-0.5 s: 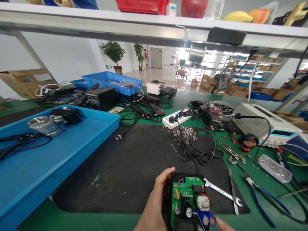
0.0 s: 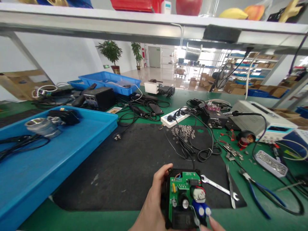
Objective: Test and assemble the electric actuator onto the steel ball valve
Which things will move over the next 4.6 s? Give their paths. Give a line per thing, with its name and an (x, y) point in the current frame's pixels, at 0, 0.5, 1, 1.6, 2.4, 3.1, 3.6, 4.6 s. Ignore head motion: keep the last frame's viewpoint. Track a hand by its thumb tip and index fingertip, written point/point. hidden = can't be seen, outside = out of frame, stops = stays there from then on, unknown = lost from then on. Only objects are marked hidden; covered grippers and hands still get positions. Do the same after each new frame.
black electric actuator with green circuit board: (185, 199) (185, 190) (184, 183) (184, 184) (184, 185) (184, 186) (184, 187) (182, 190)
thin silver hex key: hidden (202, 221) (206, 227) (206, 229) (208, 227) (204, 221) (195, 194) (186, 176)
left hand: (189, 230)/(167, 167) (193, 223)/(170, 161) (195, 216)/(173, 157) stops

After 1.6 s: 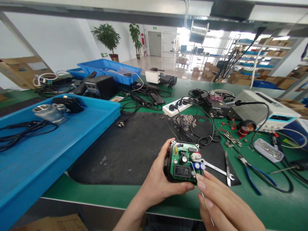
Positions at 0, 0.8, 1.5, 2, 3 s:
thin silver hex key: (203, 194) (205, 192) (201, 187) (194, 168) (187, 154)
right hand: (205, 198)/(197, 198) (206, 196)/(202, 198) (207, 199)/(199, 187) (213, 187)/(208, 185) (180, 135)/(183, 139)

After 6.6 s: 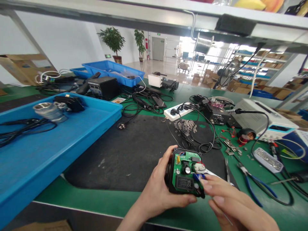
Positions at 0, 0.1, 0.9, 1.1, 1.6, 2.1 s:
black electric actuator with green circuit board: (186, 172) (186, 172) (186, 177) stops
left hand: (193, 201)/(175, 147) (193, 201)/(175, 147) (194, 210)/(174, 150) (194, 212)/(175, 150) (195, 216)/(176, 151) (191, 210)/(174, 152)

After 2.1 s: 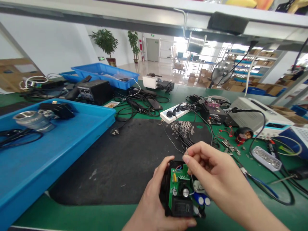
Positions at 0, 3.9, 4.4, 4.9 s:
thin silver hex key: (192, 179) hidden hidden (193, 196)

